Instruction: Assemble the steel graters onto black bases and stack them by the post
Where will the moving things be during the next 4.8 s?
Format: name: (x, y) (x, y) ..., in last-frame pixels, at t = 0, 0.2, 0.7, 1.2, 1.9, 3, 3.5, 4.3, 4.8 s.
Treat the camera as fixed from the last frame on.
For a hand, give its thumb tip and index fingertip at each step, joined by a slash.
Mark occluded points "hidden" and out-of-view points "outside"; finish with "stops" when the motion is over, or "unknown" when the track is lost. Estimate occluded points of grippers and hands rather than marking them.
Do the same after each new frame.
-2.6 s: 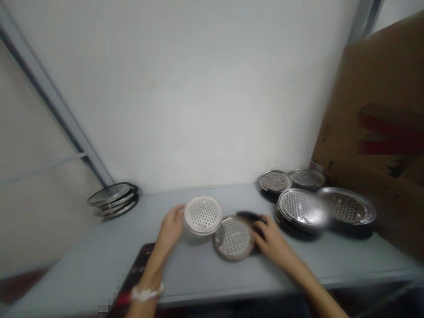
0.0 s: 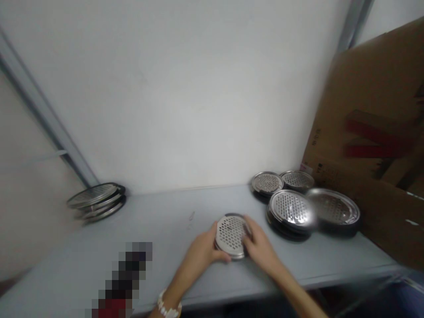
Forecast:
round black base: (239, 219) (242, 231) (230, 226) (229, 237) (231, 232) stops
small metal clip: (192, 216) (192, 216) (192, 216) hidden hidden hidden hidden hidden (231, 232)
left hand: (232, 259)/(226, 227) (229, 249)/(226, 244) (217, 225)/(222, 250) (196, 221)/(197, 216) (195, 223)/(198, 220) (230, 240)/(224, 240) (185, 234)/(191, 232) (235, 239)/(231, 245) (236, 235)/(231, 235)
right hand: (245, 234)/(243, 215) (249, 222)/(247, 210) (228, 206)/(229, 201) (222, 216)/(224, 215) (248, 221)/(245, 225) (230, 239)/(231, 248) (233, 233)/(229, 236) (230, 245)/(227, 245) (236, 239)/(226, 237)

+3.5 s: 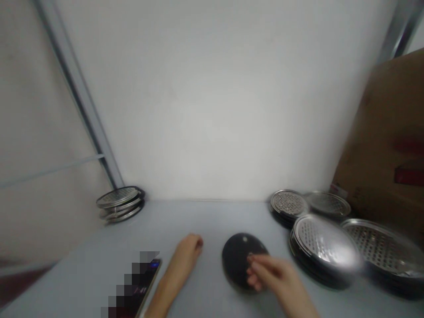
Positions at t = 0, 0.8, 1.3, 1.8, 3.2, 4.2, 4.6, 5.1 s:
small metal clip: hidden hidden (250, 260) (252, 268) (255, 265) (255, 266) (257, 267) (252, 269)
left hand: (197, 250)/(203, 248) (253, 270)/(248, 275) (255, 265)/(248, 263) (255, 262)/(247, 267) (257, 263)/(239, 267) (257, 264)/(234, 266) (257, 264)/(236, 266) (245, 256)/(237, 250)
right hand: (252, 263)/(246, 263) (247, 275)/(243, 274) (254, 269)/(242, 263) (254, 266)/(244, 266) (259, 274)/(248, 267) (258, 273)/(248, 264) (259, 274)/(250, 265) (247, 273)/(244, 276)

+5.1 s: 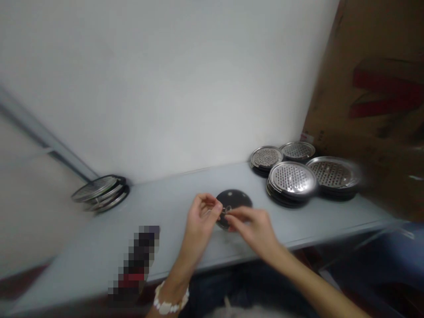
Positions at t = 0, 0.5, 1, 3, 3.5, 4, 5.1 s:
round black base: (234, 206) (234, 206) (232, 207) hidden (111, 176) stops
small metal clip: (226, 211) (231, 215) (233, 223) hidden hidden hidden hidden
flat perforated steel disc: (291, 179) (291, 179) (291, 179) (291, 179) (291, 179) (290, 177) (221, 210)
round black base: hidden hidden hidden hidden hidden (294, 195) (236, 221)
left hand: (222, 204)/(216, 202) (229, 216)/(232, 216) (229, 223)/(232, 226) unknown
right hand: (226, 216)/(225, 219) (234, 217)/(232, 218) (240, 223)/(236, 229) (255, 233)/(253, 231) (273, 212)/(271, 206) (295, 200)/(298, 193) (244, 231)/(236, 220)

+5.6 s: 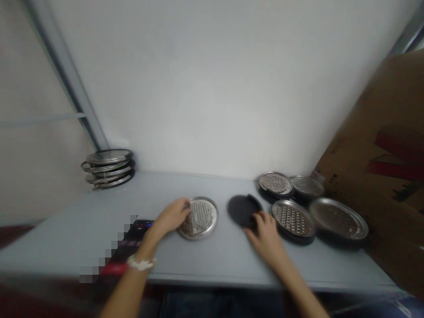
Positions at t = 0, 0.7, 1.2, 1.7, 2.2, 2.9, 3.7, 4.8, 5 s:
flat perforated steel disc: (198, 217) (223, 216) (244, 234) (250, 231) (233, 236) (216, 239) (216, 245) stops
perforated steel grater lid: hidden (198, 223) (200, 220) (210, 221) (184, 206) stops
round steel grater tray: (198, 230) (201, 233) (203, 235) (218, 247) stops
left hand: (188, 209)/(191, 205) (214, 209)/(214, 197) (186, 207)/(189, 205) (193, 207)/(198, 206) (166, 203)/(164, 205) (199, 219)/(203, 217) (202, 224)/(208, 227) stops
right hand: (248, 228)/(251, 216) (241, 219)/(241, 211) (258, 221)/(254, 219) (265, 219)/(258, 219) (247, 225)/(244, 224) (226, 248)/(228, 233) (222, 258)/(223, 241) (229, 248)/(225, 236) (229, 251)/(226, 235)

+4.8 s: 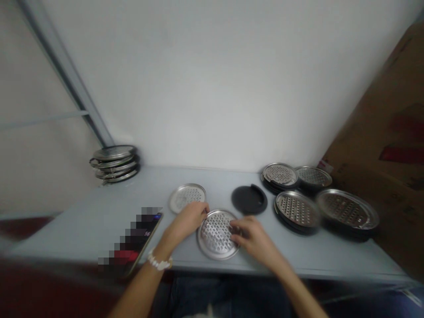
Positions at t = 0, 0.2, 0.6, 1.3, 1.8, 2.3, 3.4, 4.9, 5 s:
left hand: (205, 214)/(210, 217) (205, 214)/(209, 217) (204, 214)/(209, 217) (203, 214)/(208, 216) (204, 213)/(208, 215) (206, 214)/(211, 216) (207, 215)/(212, 217) (202, 212)/(201, 212) (201, 208)/(201, 210)
right hand: (232, 237)/(228, 226) (232, 240)/(229, 225) (232, 239)/(227, 227) (230, 240)/(226, 231) (229, 237)/(225, 234) (233, 244)/(227, 239) (237, 247)/(231, 245) (248, 218)/(241, 217) (250, 217)/(244, 215)

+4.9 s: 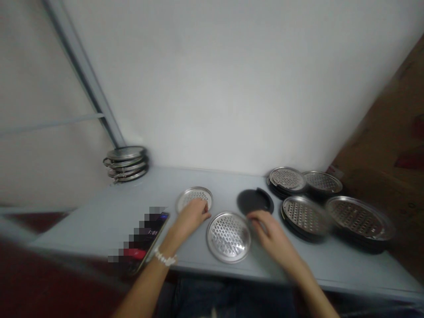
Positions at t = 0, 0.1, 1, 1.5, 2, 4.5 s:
perforated steel grater lid: (195, 200) (195, 200) (230, 212) (228, 231) (226, 236) (237, 224)
round steel grater tray: (229, 239) (229, 239) (229, 239) (229, 239) (226, 253) (236, 242)
round black base: (255, 202) (255, 202) (255, 202) (255, 202) (255, 202) (252, 234)
left hand: (208, 214)/(206, 213) (207, 210)/(207, 212) (217, 197)/(212, 207) (214, 209)/(215, 214) (217, 221)/(214, 219) (224, 220)/(225, 206)
right hand: (255, 222)/(247, 220) (257, 221)/(250, 218) (238, 241)/(251, 200) (232, 260)/(240, 215) (230, 265)/(237, 221) unknown

